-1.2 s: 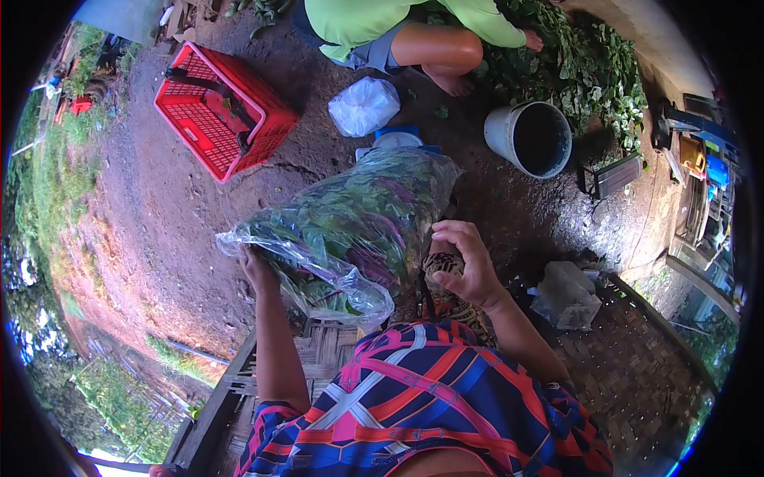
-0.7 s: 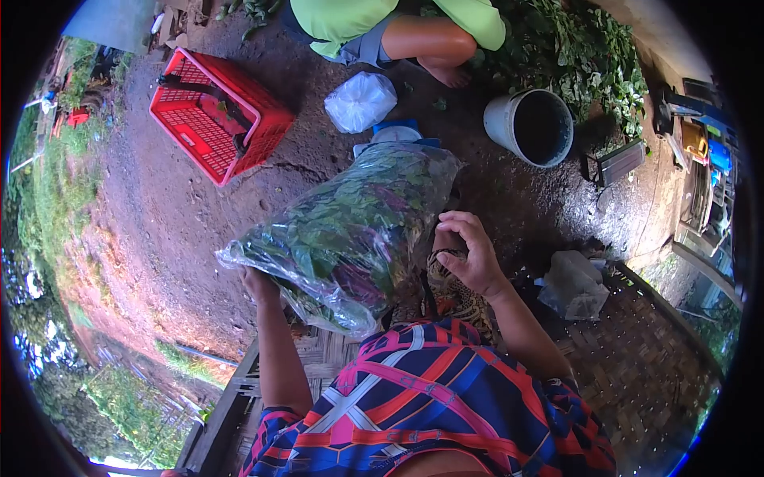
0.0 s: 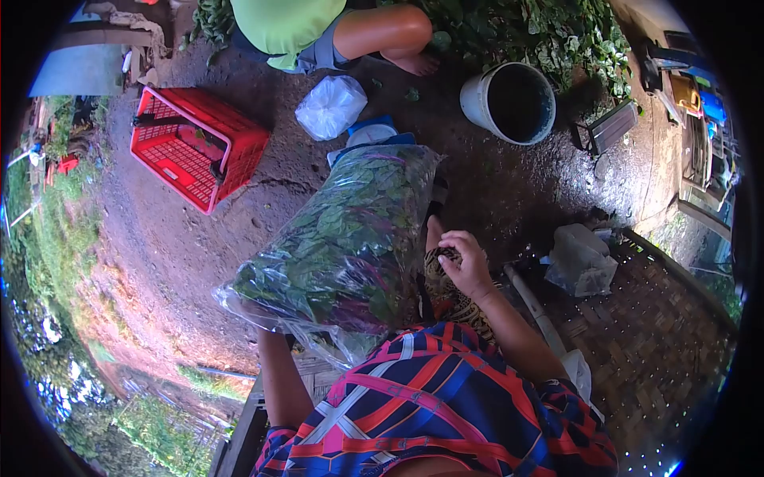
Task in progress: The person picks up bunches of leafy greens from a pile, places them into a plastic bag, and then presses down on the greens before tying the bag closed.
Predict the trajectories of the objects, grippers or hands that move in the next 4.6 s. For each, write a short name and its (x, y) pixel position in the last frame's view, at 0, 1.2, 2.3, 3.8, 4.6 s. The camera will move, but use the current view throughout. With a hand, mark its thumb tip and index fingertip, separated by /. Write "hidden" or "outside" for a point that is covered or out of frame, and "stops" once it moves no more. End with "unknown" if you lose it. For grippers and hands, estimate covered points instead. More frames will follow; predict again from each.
clear plastic bag of leafy greens: (344, 253) (444, 218) (379, 217) (326, 245) (308, 240)
left hand: (246, 285)/(251, 271) (331, 237)/(346, 209) (302, 286)/(331, 286) (224, 269)/(232, 245) (218, 267)/(222, 252)
right hand: (446, 258)/(447, 244) (427, 270)/(410, 223) (456, 196)/(440, 184) (396, 320)/(376, 272) (346, 338)/(324, 319)

